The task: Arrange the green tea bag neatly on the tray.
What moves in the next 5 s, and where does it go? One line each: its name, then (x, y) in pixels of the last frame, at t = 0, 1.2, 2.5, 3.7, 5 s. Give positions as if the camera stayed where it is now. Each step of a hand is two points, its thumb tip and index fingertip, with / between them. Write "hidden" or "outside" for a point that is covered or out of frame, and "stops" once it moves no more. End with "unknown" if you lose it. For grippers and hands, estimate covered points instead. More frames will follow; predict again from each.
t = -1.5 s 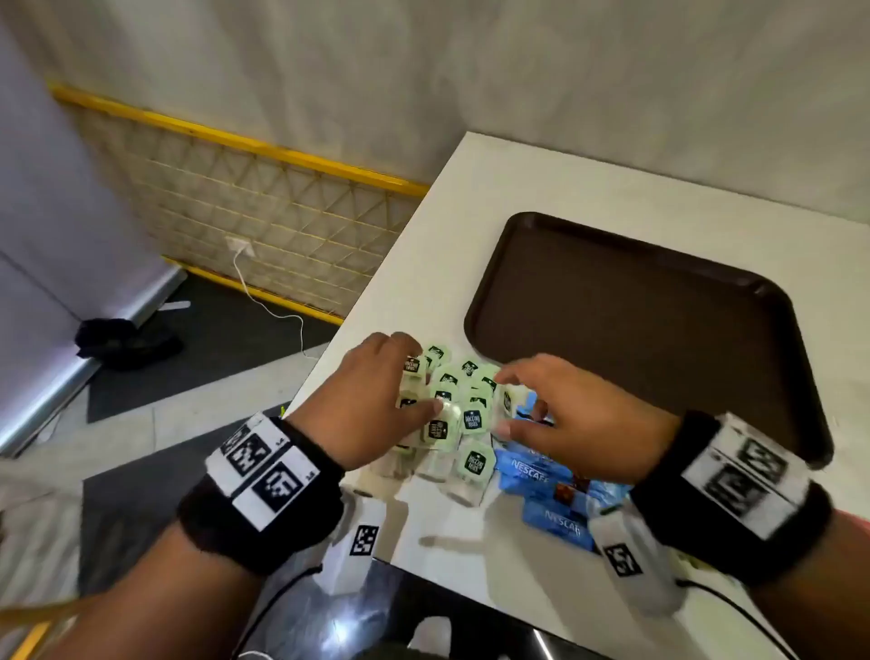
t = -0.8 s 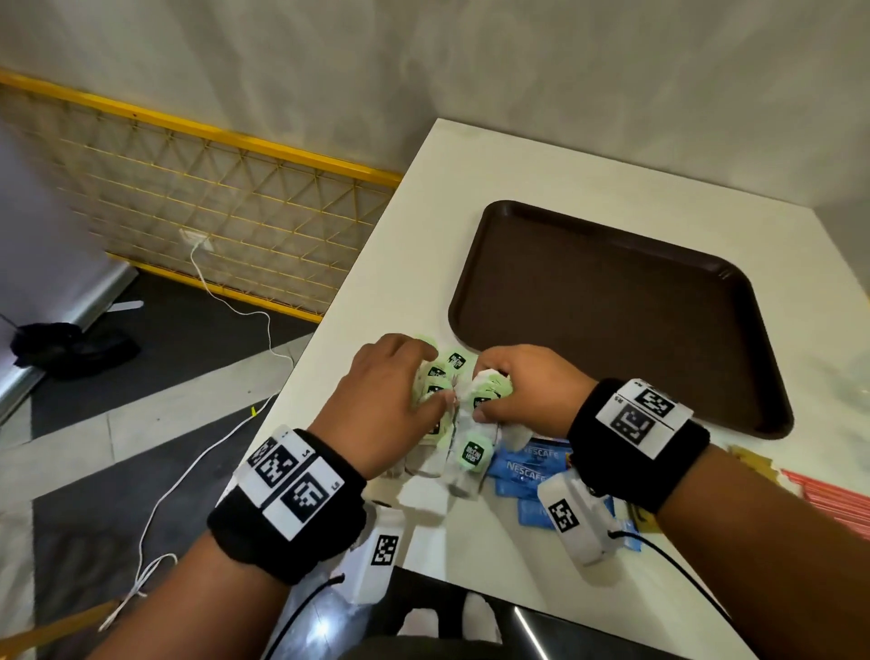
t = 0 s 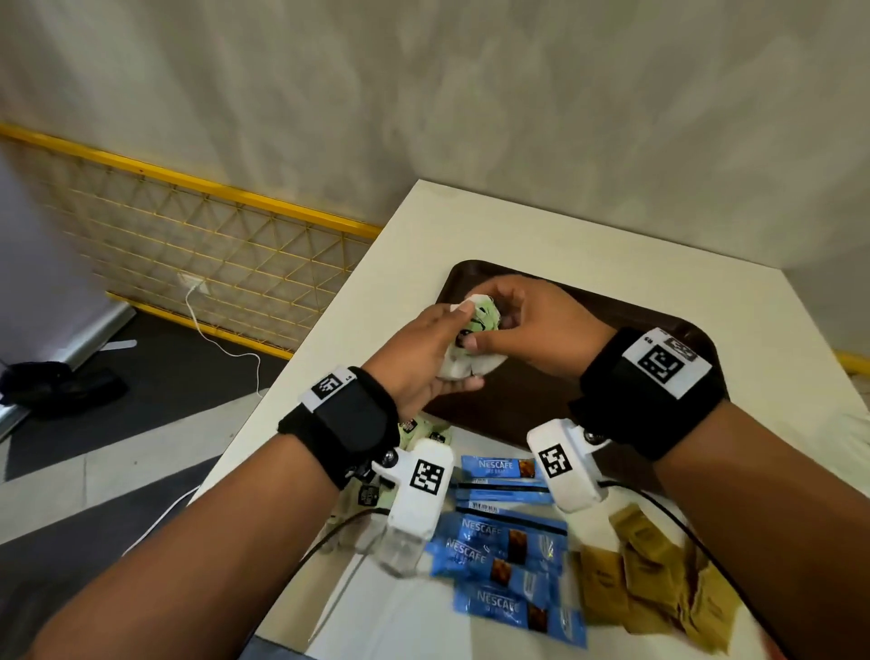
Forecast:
green tea bag: hidden (491, 322) (475, 285) (475, 276) (475, 276)
green tea bag: hidden hidden (460, 278) (492, 295) hidden
green tea bags: (472, 336) (469, 306) (439, 286) (440, 288) (430, 297)
left hand: (470, 300)/(482, 313) (487, 292)/(493, 294) (445, 272)/(455, 270) (445, 272)/(454, 272) (431, 286)/(443, 284)
right hand: (463, 344)/(464, 310) (503, 316)/(510, 307) (472, 262)/(475, 274) (498, 286)/(506, 275) (480, 265)/(484, 264)

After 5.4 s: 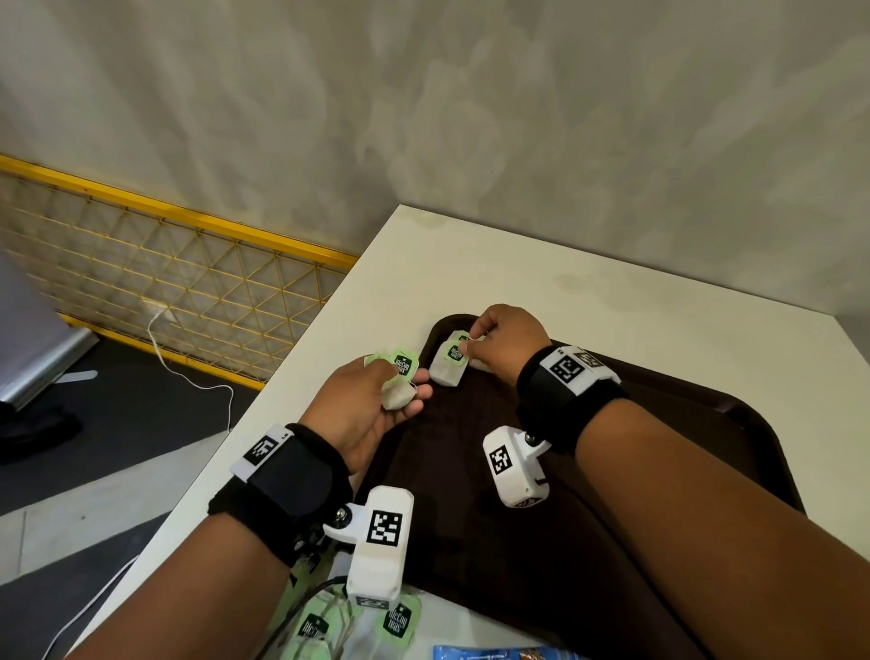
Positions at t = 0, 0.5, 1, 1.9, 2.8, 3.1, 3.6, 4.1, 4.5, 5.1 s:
green tea bag: hidden hidden (475, 352) (483, 376) stops
green tea bags: (397, 378) (411, 378) (406, 371) (434, 371) (515, 360) stops
green tea bag: hidden hidden hidden hidden hidden hidden outside outside outside (394, 638)
green tea bags: hidden hidden hidden hidden hidden hidden (264, 614) (277, 591) (254, 599) (302, 570)
left hand: (396, 366)/(413, 361) (409, 364)/(435, 358) (414, 352)/(428, 357) (434, 369)/(434, 360) (405, 404)/(402, 385) (406, 402)/(400, 389) (295, 561)/(299, 522) (293, 614)/(290, 543) (292, 600)/(276, 562) (346, 534)/(328, 554)
right hand: (458, 345)/(472, 343) (431, 334)/(435, 348) (487, 335)/(492, 331) (452, 354)/(463, 363) (510, 378)/(517, 370) (509, 374)/(517, 360) (352, 602)/(362, 563) outside/(325, 619) outside/(334, 630) (409, 616)/(405, 551)

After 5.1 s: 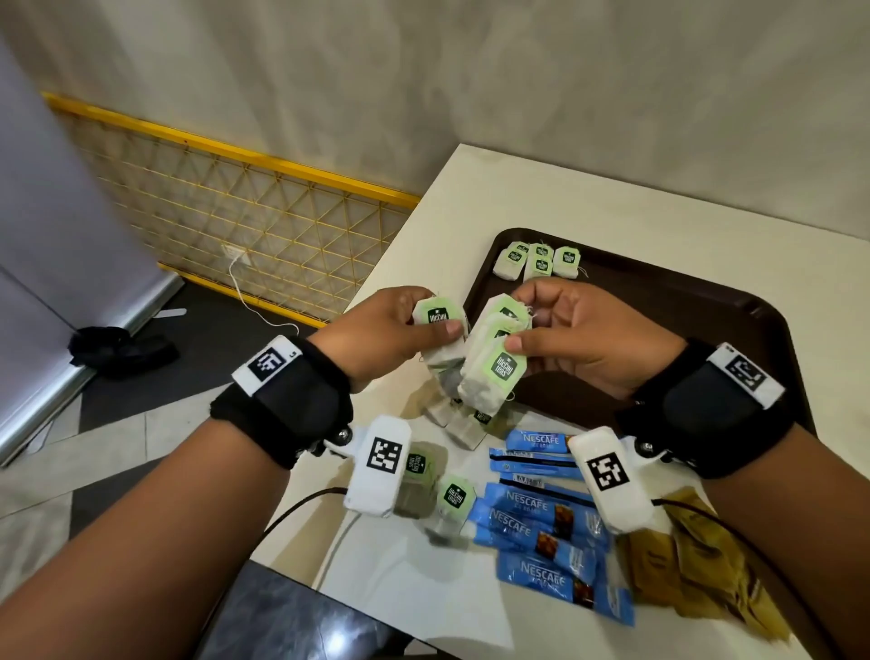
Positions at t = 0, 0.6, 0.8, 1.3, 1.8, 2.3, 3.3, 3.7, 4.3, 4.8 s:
green tea bag: (495, 373) (523, 321) (531, 306) (560, 298) (564, 277) hidden hidden hidden hidden hidden
green tea bag: hidden hidden hidden hidden hidden hidden (464, 266) (468, 267) (485, 265) (500, 262)
green tea bags: (440, 331) (496, 280) (499, 270) (491, 272) (487, 273) (486, 271) (447, 268) (451, 268) (461, 266) (470, 265)
left hand: (459, 327)/(450, 334) (528, 289)/(516, 271) (531, 291)/(514, 263) (525, 276)/(504, 267) (517, 276)/(500, 276) (514, 275)/(499, 274) (462, 266)/(455, 256) (470, 272)/(461, 259) (478, 258)/(470, 254) (501, 267)/(485, 256)
right hand: (508, 347)/(503, 320) (524, 294)/(526, 273) (529, 270)/(540, 265) (563, 279)/(574, 281) (564, 259)/(576, 253) (541, 274)/(543, 264) (518, 264)/(525, 256) (514, 265)/(525, 254) (489, 260)/(499, 265) (500, 259)/(507, 254)

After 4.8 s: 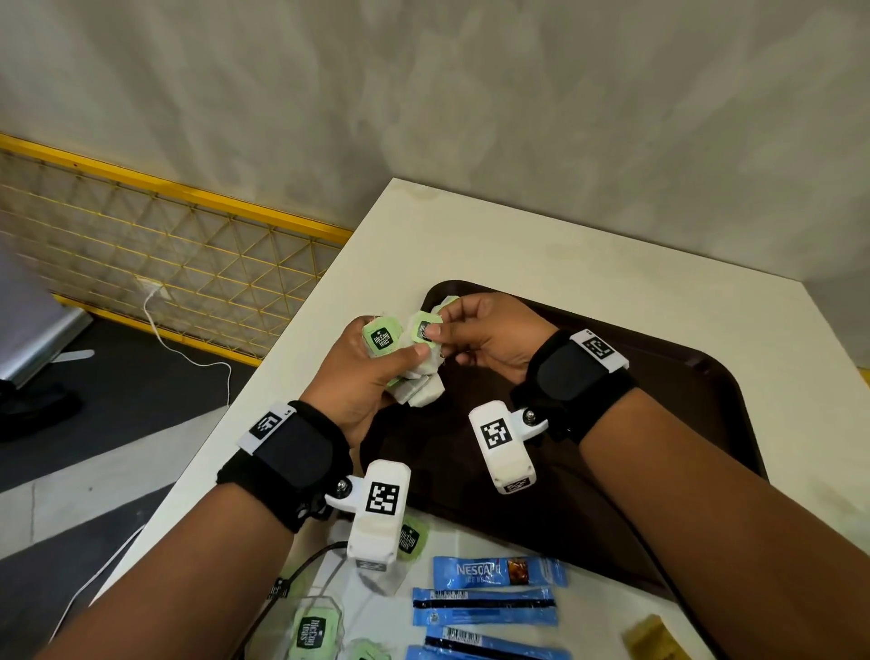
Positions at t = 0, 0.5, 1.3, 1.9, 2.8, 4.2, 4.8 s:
green tea bag: (426, 336) (465, 342) (463, 355) stops
green tea bag: hidden (410, 346) (420, 349) (503, 334) hidden hidden hidden
green tea bag: hidden hidden hidden hidden (420, 358) hidden (437, 369)
green tea bag: hidden hidden hidden hidden hidden (419, 363) (457, 376)
green tea bags: (387, 346) (377, 343) (385, 345) (402, 353) (408, 369) (383, 354) (387, 357)
left hand: (426, 345)/(409, 326) (400, 343)/(393, 325) (411, 345)/(403, 328) (416, 359)/(413, 336) (439, 378)/(424, 351) (416, 355)/(409, 348) (411, 377)/(408, 355)
right hand: (426, 332)/(434, 326) (465, 331)/(475, 323) (451, 317)/(468, 336) (506, 330)/(511, 329) (423, 340)/(431, 340) (417, 366)/(431, 361) (465, 377)/(475, 375)

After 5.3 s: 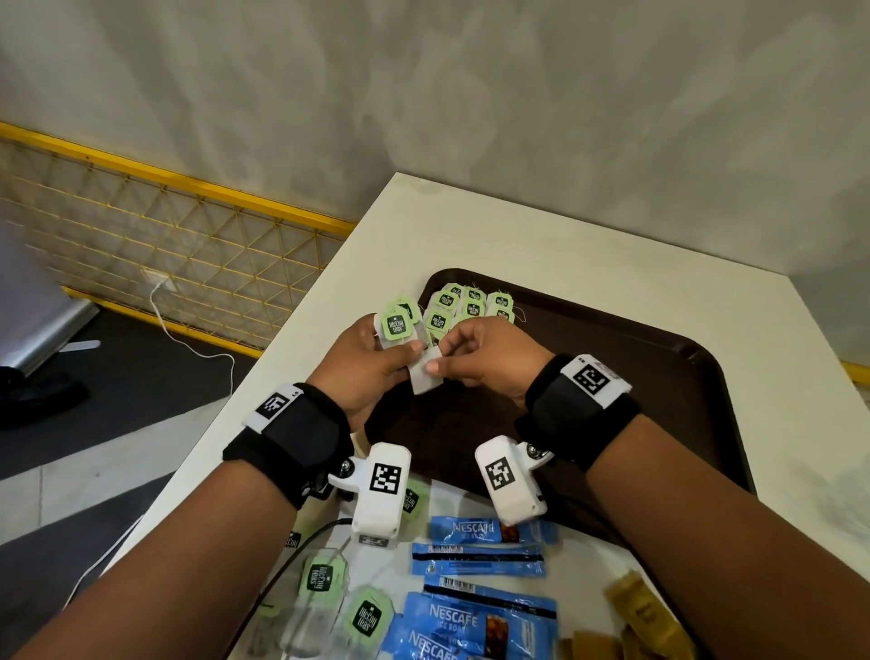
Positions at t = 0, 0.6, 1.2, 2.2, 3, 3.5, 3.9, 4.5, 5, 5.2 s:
green tea bag: (426, 370) (463, 366) (461, 348) (490, 366) hidden hidden hidden hidden (490, 360) (490, 360)
green tea bag: hidden hidden hidden hidden (429, 344) (418, 371) stops
green tea bags: (398, 328) (406, 333) (422, 333) (412, 351) (380, 358) (377, 365) (414, 364) (450, 376) stops
left hand: (423, 345)/(428, 327) (414, 332)/(420, 321) (449, 336)/(447, 326) (411, 353)/(428, 344) (381, 356)/(393, 351) (378, 357)/(390, 356) (412, 361)/(399, 356) (376, 395)/(376, 388) (347, 412)/(344, 406) (310, 483)/(306, 468)
right hand: (425, 368)/(438, 359) (460, 360)/(471, 351) (462, 344)/(463, 341) (493, 356)/(509, 358) (437, 332)/(443, 334) (424, 352)/(441, 376) (418, 359)/(430, 357) (455, 374)/(463, 373) (408, 448)/(408, 436) (391, 508)/(357, 476)

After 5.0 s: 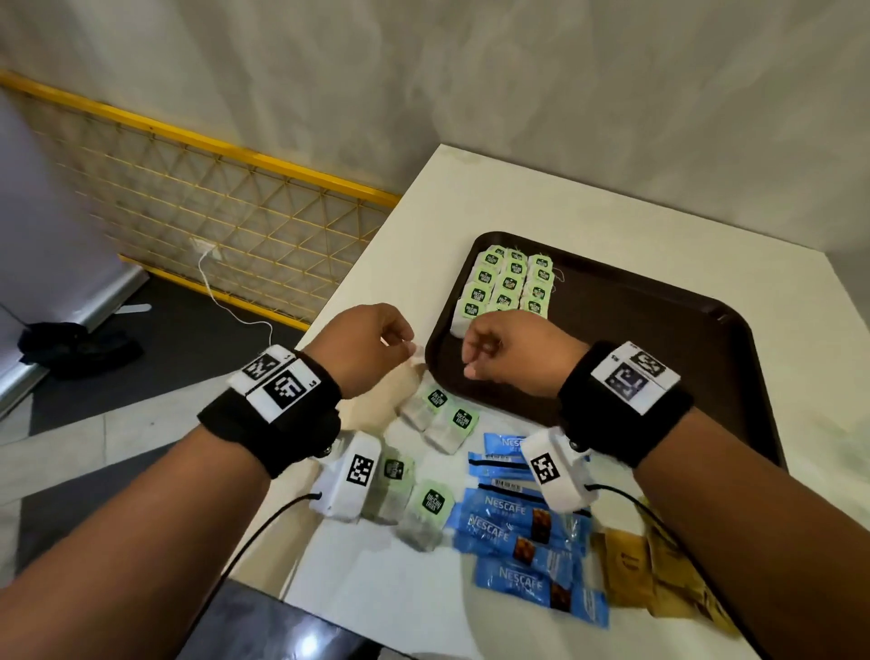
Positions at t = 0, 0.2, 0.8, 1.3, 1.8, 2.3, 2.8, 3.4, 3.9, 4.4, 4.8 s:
green tea bag: (453, 427) (446, 431) (438, 430) (449, 378) (490, 360) (532, 341) (531, 335) (525, 342) hidden hidden hidden
green tea bag: hidden (387, 486) (387, 486) (394, 391) (446, 366) (492, 343) (474, 330) (472, 321) (466, 345) (459, 334) hidden
green tea bag: hidden hidden hidden hidden hidden (471, 320) (454, 310) (451, 306) (412, 320) (419, 323) (462, 294)
green tea bag: hidden (364, 452) (365, 442) (366, 378) (453, 344) (453, 319) (435, 311) (432, 306) (392, 311) (395, 318) (434, 324)
left hand: (414, 341)/(410, 337) (384, 395)/(379, 386) (380, 464)/(375, 414) (385, 383)/(379, 381) (459, 324)/(468, 323) (481, 330)/(471, 314) (460, 320)/(451, 305) (447, 320)/(451, 301) (406, 319)/(406, 310) (412, 324)/(412, 309) (432, 307)/(435, 305)
right hand: (466, 371)/(467, 362) (451, 421)/(420, 395) (437, 434)/(429, 409) (437, 386)/(441, 367) (479, 371)/(482, 336) (527, 346)/(531, 328) (529, 336)/(550, 320) (486, 306)/(504, 320) (468, 343)/(476, 326) (445, 299)/(473, 313) (472, 295)/(488, 286)

